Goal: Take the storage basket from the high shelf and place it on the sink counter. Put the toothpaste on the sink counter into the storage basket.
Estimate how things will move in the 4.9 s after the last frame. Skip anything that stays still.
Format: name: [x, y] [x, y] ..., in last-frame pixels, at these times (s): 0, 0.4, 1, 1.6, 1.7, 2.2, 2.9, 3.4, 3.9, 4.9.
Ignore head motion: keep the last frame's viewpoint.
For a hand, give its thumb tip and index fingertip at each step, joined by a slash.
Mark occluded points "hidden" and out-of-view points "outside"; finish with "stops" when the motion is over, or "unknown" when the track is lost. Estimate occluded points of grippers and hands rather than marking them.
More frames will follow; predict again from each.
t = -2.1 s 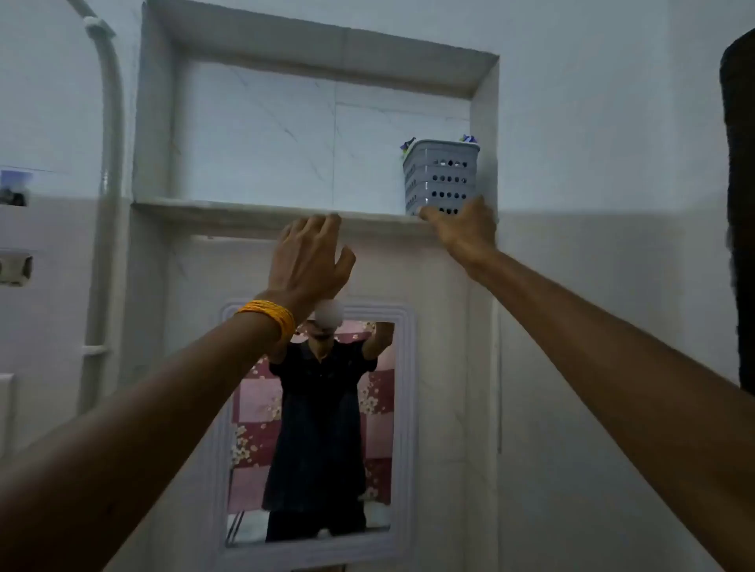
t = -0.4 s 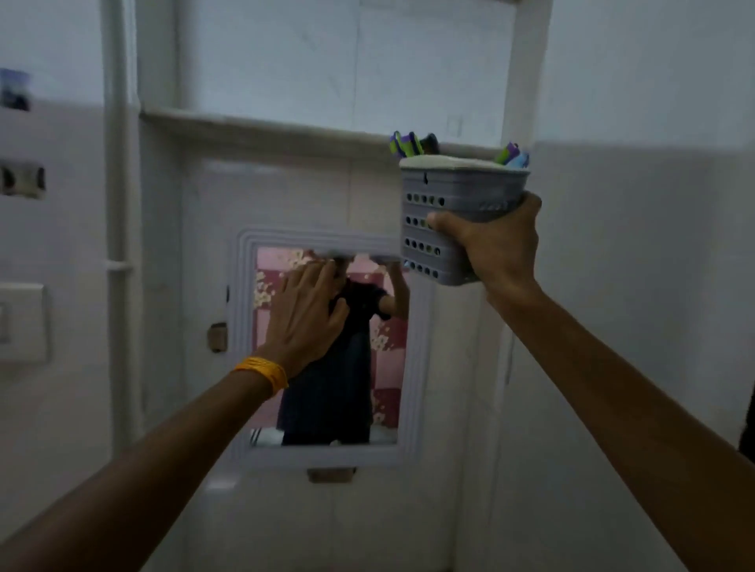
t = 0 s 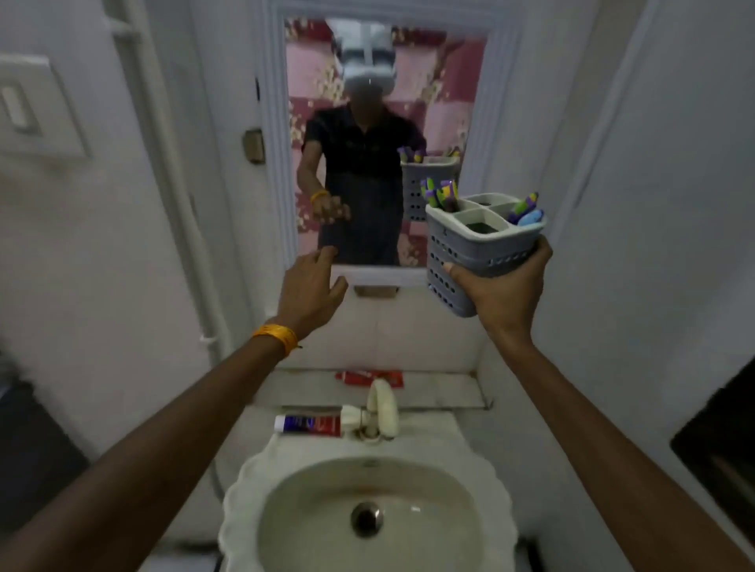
gray perforated storage basket: [478, 251] [435, 371] [430, 402] [432, 416] [433, 415] [435, 414] [434, 417] [429, 415] stops
blue and red toothpaste tube with white cap: [310, 425] [310, 425] [312, 420] [310, 392] [316, 373] [412, 349] [435, 377] [439, 380] [433, 374] [434, 383]
left hand: [344, 277]/[332, 252] [314, 402]/[312, 376] [297, 435]/[296, 415] [305, 404]/[303, 388] [312, 386]/[309, 368] [404, 350]/[414, 338] [438, 374]/[440, 366] [444, 382]/[448, 377] [439, 374]/[442, 368] [350, 380]/[349, 370]
right hand: [448, 261]/[519, 231] [405, 390]/[465, 365] [396, 425]/[455, 403] [397, 446]/[451, 416] [397, 446]/[453, 418] [397, 442]/[454, 416] [398, 445]/[456, 419] [394, 433]/[451, 413] stops

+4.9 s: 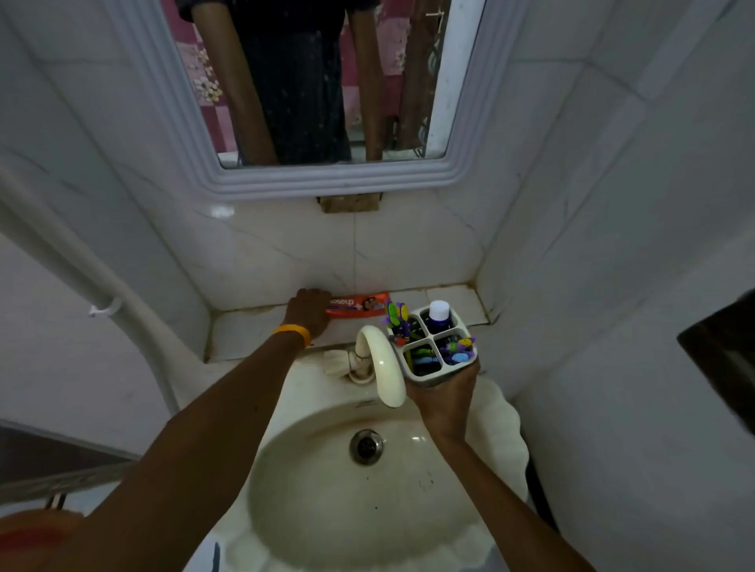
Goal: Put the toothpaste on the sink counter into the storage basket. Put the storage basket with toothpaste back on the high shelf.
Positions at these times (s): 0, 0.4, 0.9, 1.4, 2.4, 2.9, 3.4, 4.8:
gray perforated storage basket: [434, 348] [434, 348] [434, 345] [436, 345] [439, 348] [454, 314] [601, 29] hidden
blue and red toothpaste tube with white cap: [439, 318] [439, 319] [439, 318] [439, 319] [441, 319] [464, 272] outside hidden
orange-red toothpaste tube with red cap: [354, 305] [351, 296] [413, 285] [426, 350] [437, 374] [457, 313] outside hidden
left hand: [329, 315]/[325, 301] [334, 292]/[325, 289] [392, 254]/[383, 245] [414, 308]/[392, 313] [429, 342]/[434, 348] [403, 244]/[388, 235] outside unknown
right hand: [396, 377]/[458, 340] [395, 381]/[456, 346] [392, 376]/[454, 341] [395, 376]/[456, 342] [395, 376]/[459, 345] [416, 335]/[477, 292] [534, 62]/outside unknown

